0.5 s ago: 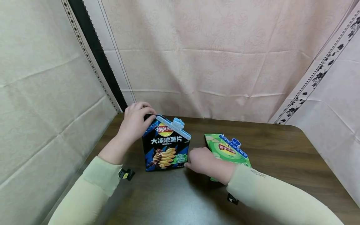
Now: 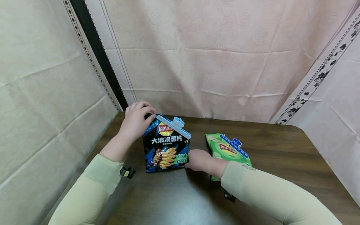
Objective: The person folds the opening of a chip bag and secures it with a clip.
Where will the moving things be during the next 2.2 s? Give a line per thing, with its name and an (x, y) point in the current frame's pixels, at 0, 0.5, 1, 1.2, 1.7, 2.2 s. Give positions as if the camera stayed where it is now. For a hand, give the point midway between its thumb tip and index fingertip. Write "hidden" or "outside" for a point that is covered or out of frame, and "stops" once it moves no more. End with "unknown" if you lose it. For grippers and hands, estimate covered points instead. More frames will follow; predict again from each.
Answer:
black chip bag with light blue clip: (166, 146) (166, 146) (167, 145) (167, 144) (165, 149) (166, 153)
left hand: (154, 115) (155, 114) (156, 113) (158, 113) (159, 118) (164, 124)
right hand: (187, 165) (185, 164) (185, 164) (185, 166) (184, 172) (184, 176)

